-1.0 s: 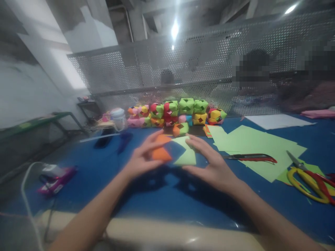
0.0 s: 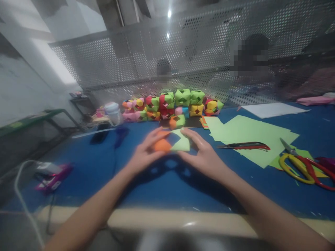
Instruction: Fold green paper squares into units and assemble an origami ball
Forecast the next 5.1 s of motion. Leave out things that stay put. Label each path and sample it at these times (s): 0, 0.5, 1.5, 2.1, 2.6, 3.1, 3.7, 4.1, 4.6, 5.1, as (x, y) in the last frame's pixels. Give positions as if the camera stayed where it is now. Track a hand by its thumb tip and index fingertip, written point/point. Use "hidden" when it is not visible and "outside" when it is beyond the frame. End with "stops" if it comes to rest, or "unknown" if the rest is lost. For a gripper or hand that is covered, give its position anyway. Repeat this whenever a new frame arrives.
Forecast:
orange and pale green origami assembly: (171, 142) (173, 143) (175, 151) (176, 150) (170, 153) (181, 150) (194, 139) (195, 140) (195, 141) (197, 130)
lime green and orange origami section: (177, 122) (177, 122) (177, 122) (177, 122) (177, 122) (178, 119) (179, 119) (179, 119) (177, 117) (166, 132)
left hand: (163, 154)/(166, 136) (167, 152)/(168, 135) (170, 158)/(168, 139) (172, 159)/(172, 142) (164, 135)/(164, 129) (182, 123)/(180, 113) unknown
right hand: (180, 151)/(178, 132) (177, 150)/(177, 132) (176, 162)/(176, 140) (178, 159)/(176, 141) (166, 163)/(162, 147) (177, 156)/(172, 144) (189, 146)/(188, 132) (192, 150)/(188, 132) (198, 150)/(188, 133) (193, 133)/(194, 121)

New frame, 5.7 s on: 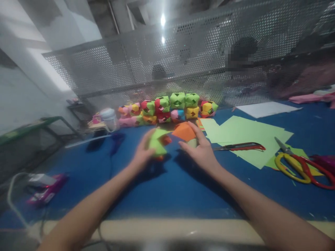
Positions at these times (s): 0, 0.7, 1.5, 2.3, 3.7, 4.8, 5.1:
orange and pale green origami assembly: (185, 135) (182, 142) (178, 145) (174, 148) (171, 149) (169, 150) (172, 151)
lime green and orange origami section: (159, 143) (157, 147) (158, 151) (159, 151) (159, 153) (160, 154) (162, 151)
left hand: (156, 148)/(157, 129) (156, 157)/(155, 133) (154, 152)/(155, 134) (153, 147)/(156, 134) (156, 149)/(159, 136) (159, 145)/(160, 135) (167, 158)/(163, 140)
right hand: (180, 142)/(185, 122) (178, 154)/(183, 129) (174, 159)/(181, 135) (174, 159)/(175, 133) unknown

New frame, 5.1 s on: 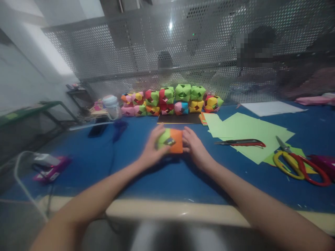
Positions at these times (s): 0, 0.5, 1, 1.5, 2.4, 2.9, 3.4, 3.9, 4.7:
orange and pale green origami assembly: (174, 141) (176, 139) (173, 143) (175, 149) (175, 145) (177, 146) (176, 146) (175, 146) (173, 146)
lime green and orange origami section: (164, 140) (169, 143) (170, 152) (173, 159) (176, 161) (179, 163) (177, 162) stops
left hand: (169, 147)/(167, 129) (175, 154)/(169, 128) unknown
right hand: (182, 131)/(181, 126) (178, 138)/(180, 125) (180, 135)/(179, 129) (176, 138)/(173, 131) (176, 147)/(176, 129) (187, 146)/(189, 128) (187, 144)/(192, 129) (185, 140)/(188, 126) (180, 144)/(182, 130)

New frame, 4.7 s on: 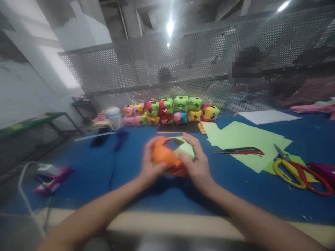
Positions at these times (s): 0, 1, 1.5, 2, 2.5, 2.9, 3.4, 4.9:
lime green and orange origami section: (175, 172) (175, 172) (175, 171) (172, 170) (167, 167) (164, 162) (171, 153) (166, 159)
left hand: (164, 166)/(159, 139) (165, 164)/(161, 141) (167, 162)/(164, 139) (161, 155)/(164, 140) (161, 146)/(165, 141) (160, 140)/(168, 143) (167, 141)/(169, 138) (164, 140)/(172, 143)
right hand: (180, 153)/(181, 140) (178, 155)/(178, 143) (179, 153)/(175, 139) (181, 150)/(174, 136) (176, 150)/(175, 134) (167, 162)/(170, 138) (178, 142)/(180, 135) (173, 153)/(170, 140)

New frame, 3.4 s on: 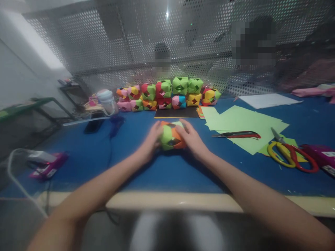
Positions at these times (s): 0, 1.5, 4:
lime green and orange origami section: (167, 138) (163, 143) (164, 146)
right hand: (175, 126)/(177, 120) (170, 138)/(167, 124) (169, 135)/(174, 117)

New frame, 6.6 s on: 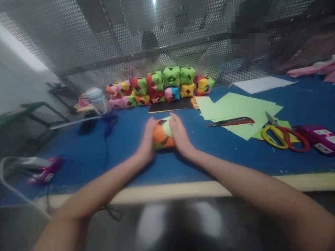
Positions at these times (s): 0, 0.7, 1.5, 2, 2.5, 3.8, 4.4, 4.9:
orange and pale green origami assembly: (164, 133) (164, 135) (161, 136) (163, 140) (157, 144) (152, 146) stops
lime green and orange origami section: (163, 144) (161, 143) (158, 144) (152, 144) hidden hidden hidden hidden
left hand: (154, 120)/(155, 117) (157, 120)/(158, 122) (156, 120)/(158, 122) (151, 123)/(162, 123) (147, 128)/(159, 129) (143, 127)/(152, 134) (146, 128)/(154, 134) (146, 127)/(154, 134)
right hand: (170, 118)/(169, 113) (169, 118)/(166, 113) (166, 121)/(163, 118) (198, 101)/(200, 98) (197, 97)/(201, 101) (203, 88)/(201, 79) (197, 94)/(197, 97) (189, 98)/(187, 100)

